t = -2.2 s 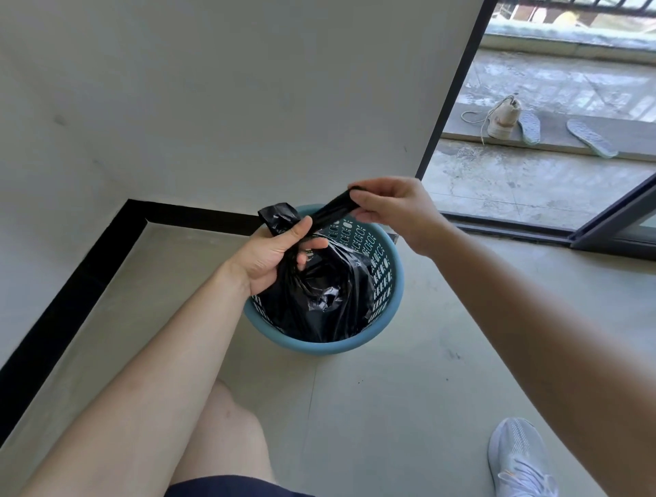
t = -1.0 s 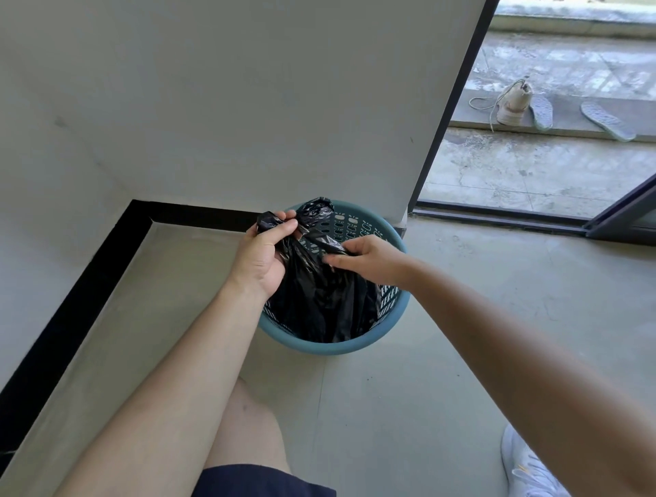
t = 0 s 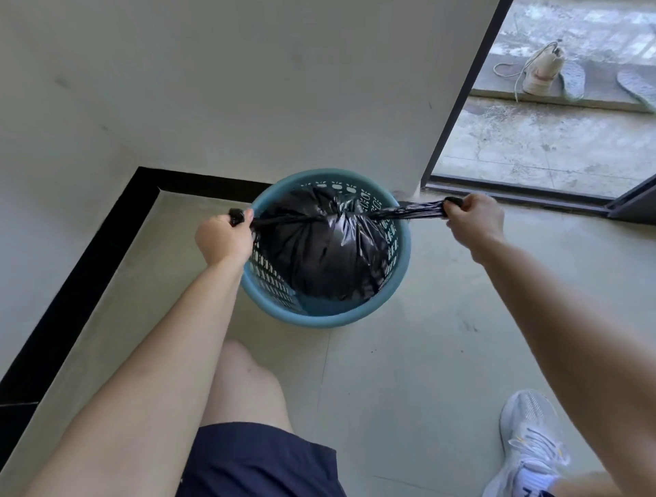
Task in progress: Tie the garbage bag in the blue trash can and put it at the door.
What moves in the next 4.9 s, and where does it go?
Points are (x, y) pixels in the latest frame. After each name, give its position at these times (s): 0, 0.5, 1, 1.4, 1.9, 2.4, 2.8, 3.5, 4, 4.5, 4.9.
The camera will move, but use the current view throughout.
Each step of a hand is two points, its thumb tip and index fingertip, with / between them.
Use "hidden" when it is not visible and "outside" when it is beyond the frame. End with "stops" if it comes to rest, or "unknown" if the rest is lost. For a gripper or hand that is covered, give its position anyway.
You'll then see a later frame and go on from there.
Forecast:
filled black garbage bag: (324, 246) (329, 252) (332, 251) (325, 257) (332, 259) (323, 260) (338, 256) (338, 266) (333, 259) (325, 246) (320, 255)
left hand: (248, 206)/(244, 228) (252, 190)/(253, 218) (282, 146)/(285, 173) (255, 159)/(269, 194) (310, 204)/(312, 199) (331, 177)/(337, 188) (312, 205)/(319, 197) (317, 194)/(337, 209) (305, 183)/(302, 202) (315, 222)/(300, 206) (310, 219)/(295, 203)
right hand: (446, 199)/(450, 214) (450, 178)/(448, 187) (393, 209)/(420, 195) (366, 201)/(361, 203) (354, 200)/(354, 200) (348, 213)/(347, 220) (350, 210)/(346, 212) (359, 167)/(353, 169) (367, 197)/(358, 194) (365, 228)/(369, 225) (339, 215)/(329, 201)

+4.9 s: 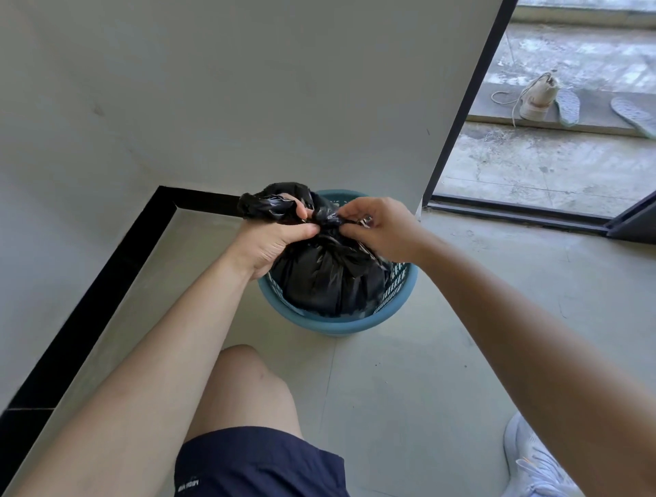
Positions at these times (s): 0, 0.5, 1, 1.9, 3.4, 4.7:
left hand: (318, 231)/(304, 216) (312, 235)/(295, 231) (311, 226)/(302, 216) (306, 234)/(295, 226) unknown
right hand: (344, 228)/(335, 215) (331, 238)/(335, 233) (326, 230)/(327, 225) (330, 230)/(324, 214) unknown

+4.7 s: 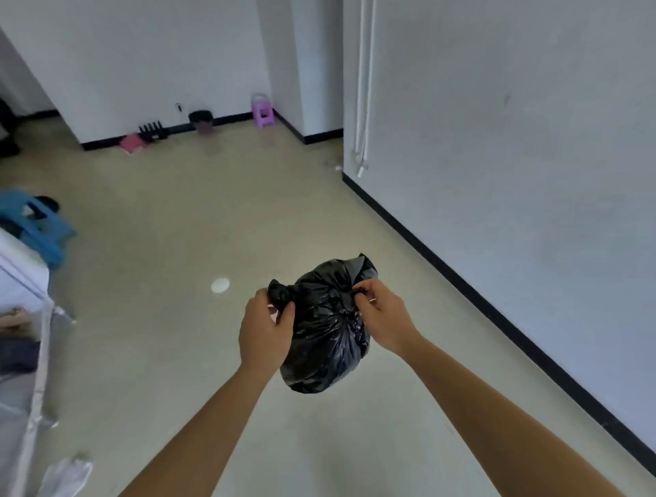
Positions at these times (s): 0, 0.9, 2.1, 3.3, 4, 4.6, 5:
filled black garbage bag: (326, 326) (155, 172) (48, 100) outside outside outside outside
left hand: (291, 301)/(284, 297) (119, 150)/(117, 150) (23, 86)/(23, 87) outside outside outside outside
right hand: (360, 295)/(352, 292) (153, 149)/(155, 153) (52, 90)/(54, 90) outside outside outside outside

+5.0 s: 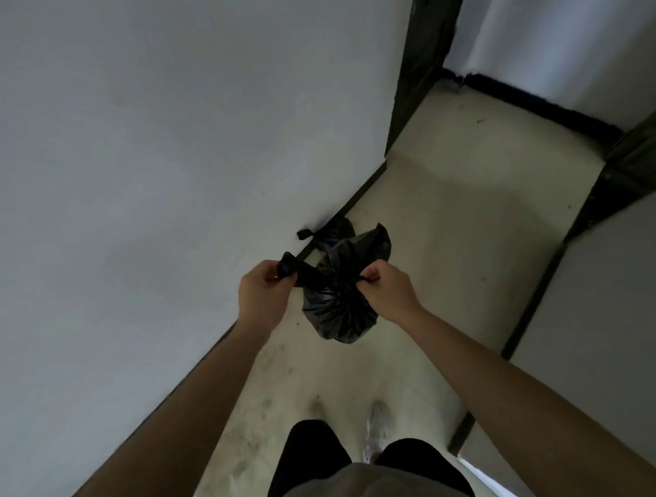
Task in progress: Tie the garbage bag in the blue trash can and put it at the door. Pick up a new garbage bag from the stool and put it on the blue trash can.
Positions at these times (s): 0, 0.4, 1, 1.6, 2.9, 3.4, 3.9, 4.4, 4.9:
filled black garbage bag: (341, 292) (320, 251) (310, 268) (298, 217) hidden hidden hidden hidden hidden
left hand: (291, 275)/(293, 273) (289, 241)/(288, 234) (294, 260)/(292, 258) (205, 188)/(180, 180) unknown
right hand: (358, 283)/(362, 280) (335, 250)/(337, 248) (326, 258)/(326, 258) (243, 156)/(237, 133) unknown

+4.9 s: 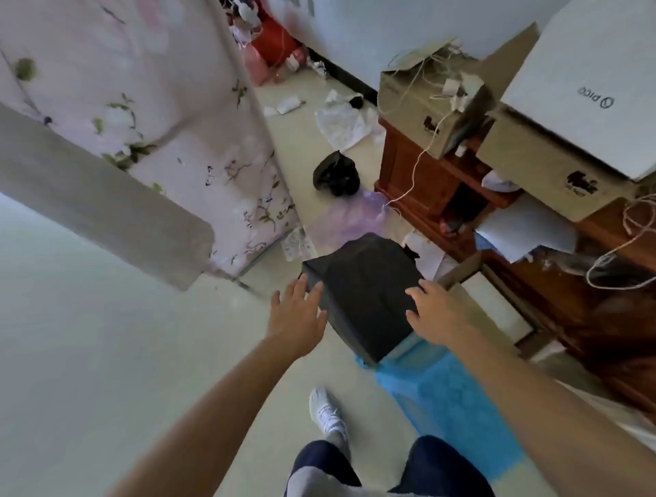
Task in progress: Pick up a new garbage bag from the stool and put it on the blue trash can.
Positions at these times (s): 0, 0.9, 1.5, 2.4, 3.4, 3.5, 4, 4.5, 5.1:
empty black garbage bag: (367, 290) (372, 284) (355, 293) (315, 276) outside outside outside outside outside
left hand: (327, 306)/(321, 278) (352, 306)/(354, 303) (326, 287)/(328, 276) (295, 282)/(295, 269) outside outside outside outside outside
right hand: (408, 309)/(408, 287) (381, 325)/(388, 302) (384, 312)/(402, 290) (381, 316)/(378, 295) outside outside outside outside outside

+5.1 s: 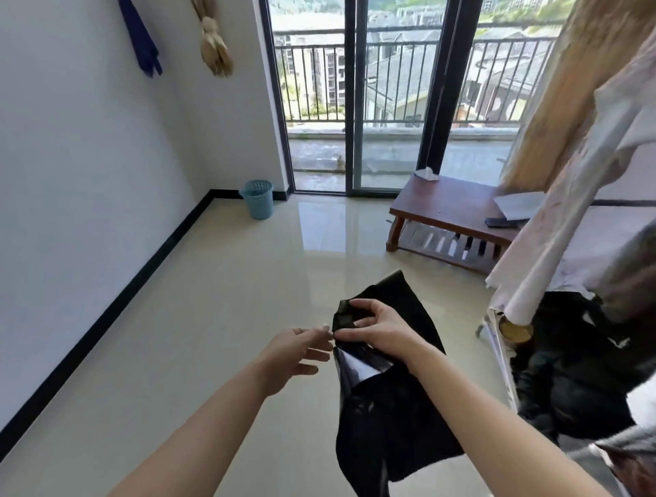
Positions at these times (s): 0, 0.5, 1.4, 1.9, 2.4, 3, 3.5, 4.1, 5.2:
empty black garbage bag: (390, 395) (334, 222) (246, 152) (248, 123) (230, 120) (239, 125) (252, 135) (256, 172) (254, 192)
left hand: (330, 325)/(335, 341) (302, 206)/(312, 205) (241, 143)/(249, 139) (238, 116)/(240, 118) (209, 115)/(215, 115) (236, 117)/(236, 112) (238, 137)/(240, 134) (244, 174)/(244, 177) (245, 189)/(245, 191)
right hand: (336, 336)/(347, 304) (309, 194)/(317, 186) (254, 135)/(255, 139) (243, 110)/(247, 119) (254, 122)/(253, 119) (244, 120)/(252, 123) (262, 127)/(262, 129) (262, 171)/(260, 175) (261, 194)/(263, 198)

